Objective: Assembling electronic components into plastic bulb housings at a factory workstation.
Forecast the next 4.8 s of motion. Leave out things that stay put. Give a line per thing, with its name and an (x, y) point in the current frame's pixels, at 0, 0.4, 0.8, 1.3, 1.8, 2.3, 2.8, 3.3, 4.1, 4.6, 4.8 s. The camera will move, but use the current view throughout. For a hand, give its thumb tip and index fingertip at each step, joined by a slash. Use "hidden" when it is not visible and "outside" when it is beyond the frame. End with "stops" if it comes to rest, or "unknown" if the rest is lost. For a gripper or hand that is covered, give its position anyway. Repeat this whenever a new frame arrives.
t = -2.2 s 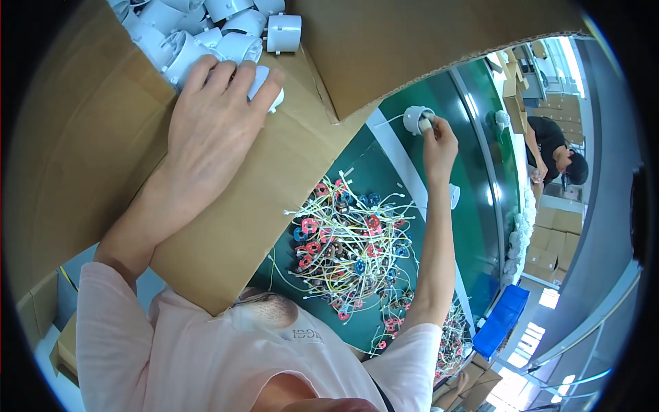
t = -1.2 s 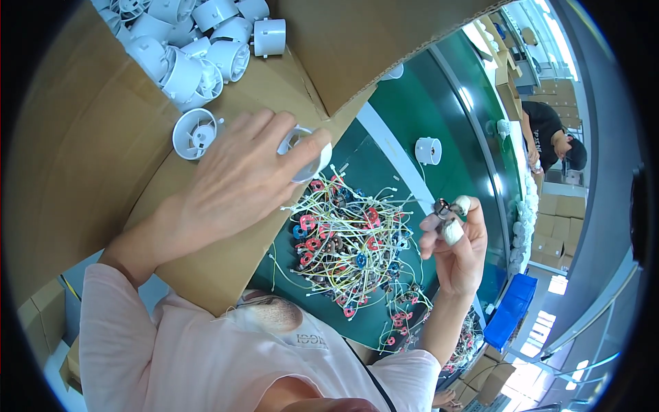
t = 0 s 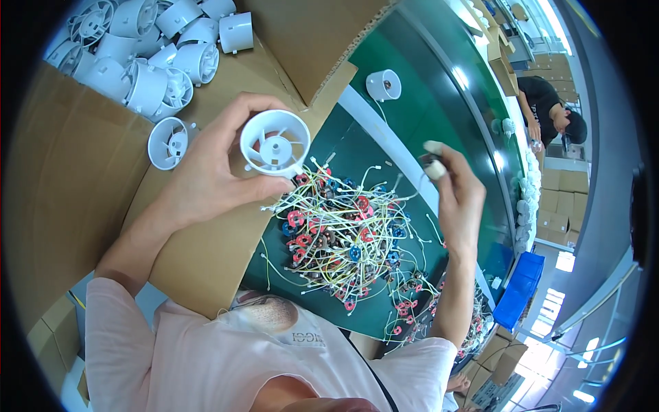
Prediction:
white plastic housing: (275, 143) (267, 165) (264, 157) (258, 188) (254, 172) (248, 96) (251, 169) (264, 159) (289, 152) (285, 144) (286, 143)
small wired electronic component: (428, 162) (457, 201) (423, 219) (390, 177) (377, 161) (361, 143) (330, 181) (335, 171) (306, 166) (291, 153) (288, 151)
left hand: (285, 185)/(284, 112) (281, 191)/(295, 125) (275, 184)/(297, 126) (283, 222)/(309, 147) (284, 216)/(311, 139) (278, 176)/(307, 110) (287, 204)/(323, 143) (282, 194)/(312, 129) (294, 190)/(313, 124) (290, 179)/(311, 118) (290, 177)/(310, 115)
right hand: (435, 170)/(430, 151) (461, 209)/(462, 183) (428, 231)/(433, 193) (403, 192)/(392, 158) (384, 175)/(379, 149) (364, 152)/(361, 129) (332, 195)/(324, 163) (342, 186)/(344, 155) (320, 174)/(313, 154) (313, 168)/(313, 144) (312, 161)/(309, 138)

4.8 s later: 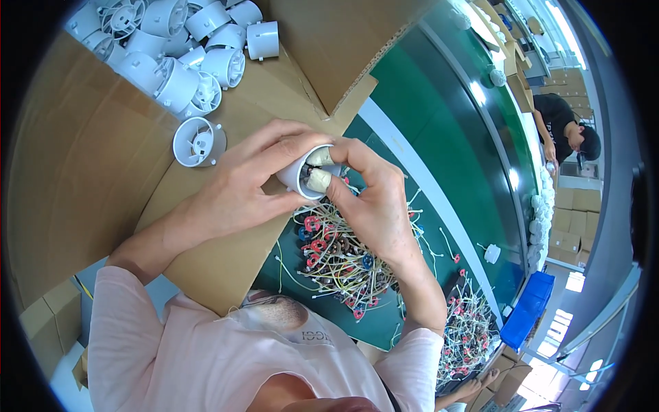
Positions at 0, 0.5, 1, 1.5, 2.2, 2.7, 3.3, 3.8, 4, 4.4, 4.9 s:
white plastic housing: (308, 171) (429, 131) (414, 110) (414, 110) hidden hidden hidden hidden hidden hidden hidden
white plastic housing: (198, 142) (199, 138) (288, 125) (300, 162) (314, 190) (299, 191) (297, 182) (296, 185) (297, 187) (302, 186) (300, 193)
small wired electronic component: hidden hidden (373, 184) (458, 199) (427, 171) (395, 193) (346, 175) (333, 181) (316, 189) (311, 188) (300, 189)
left hand: (308, 195)/(330, 138) (212, 181)/(225, 137) (282, 159)/(300, 120) (292, 196)/(313, 127) (306, 237)/(339, 169) (291, 241)/(330, 171) (292, 209)/(322, 148) (294, 208)/(313, 152) (300, 209)/(314, 150) (304, 210)/(319, 151) (306, 219)/(317, 161)
right hand: (330, 180)/(328, 158) (447, 136)/(449, 128) (379, 188)/(373, 173) (469, 214)/(463, 175) (450, 197)/(437, 164) (416, 208)/(409, 185) (339, 192)/(339, 158) (331, 196)/(338, 170) (323, 193)/(328, 170) (325, 202)/(322, 180) (318, 203)/(322, 177)

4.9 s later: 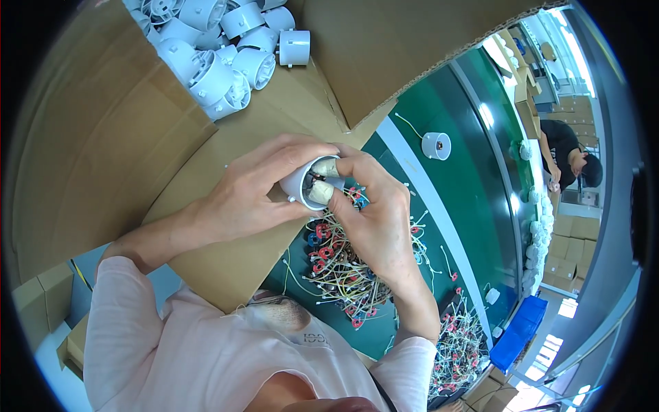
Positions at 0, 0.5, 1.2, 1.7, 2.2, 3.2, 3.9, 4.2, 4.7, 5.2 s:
white plastic housing: (312, 181) (443, 175) (430, 152) (430, 152) (430, 152) hidden hidden hidden hidden hidden
white plastic housing: (253, 66) hidden hidden (326, 145) (313, 148) (311, 156) (329, 166) (328, 168) (326, 171) (430, 131)
small wired electronic component: (312, 179) (448, 174) (434, 152) (434, 152) (434, 152) hidden hidden hidden hidden hidden
small wired electronic component: hidden hidden (352, 190) (379, 184) (411, 221) (423, 204) (356, 173) (340, 176) (327, 172) hidden
left hand: (315, 207)/(333, 151) (276, 81)/(283, 50) (264, 82)/(273, 67) (316, 159)/(337, 135) (308, 176)/(330, 125) (301, 194)/(331, 127) (320, 184)/(352, 136) (319, 194)/(347, 139) (320, 196)/(341, 140) (306, 86)/(319, 48)
right hand: (327, 193)/(334, 169) (450, 182)/(452, 176) (362, 195)/(354, 181) (393, 196)/(386, 178) (403, 230)/(413, 211) (425, 225)/(426, 195) (361, 184)/(360, 155) (357, 185)/(356, 159) (346, 181)/(351, 161) (439, 139)/(438, 134)

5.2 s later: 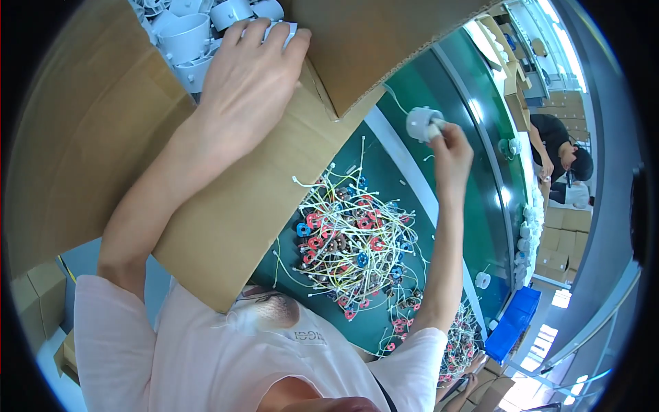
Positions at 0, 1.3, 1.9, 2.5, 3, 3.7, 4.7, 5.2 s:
white plastic housing: (282, 35) (312, 141) (319, 152) (310, 159) (322, 163) (327, 156) (409, 115) (396, 93)
white plastic housing: hidden (263, 60) (263, 60) (263, 60) (263, 60) (263, 60) (269, 52) (306, 87)
small wired electronic component: hidden (454, 184) (451, 175) (400, 211) (358, 173) (336, 165) hidden hidden
left hand: (297, 76)/(311, 37) (310, 176)/(339, 124) (309, 186)/(336, 124) (296, 195)/(338, 140) (311, 202)/(348, 139) (312, 184)/(347, 128) (288, 92)/(306, 44) (291, 96)/(318, 74)
right hand: (432, 132)/(431, 126) (450, 190)/(451, 174) (436, 190)/(463, 163) (408, 209)/(410, 195) (374, 181)/(361, 152) (338, 181)/(345, 156) (414, 128)/(415, 118) (353, 198)/(350, 179)

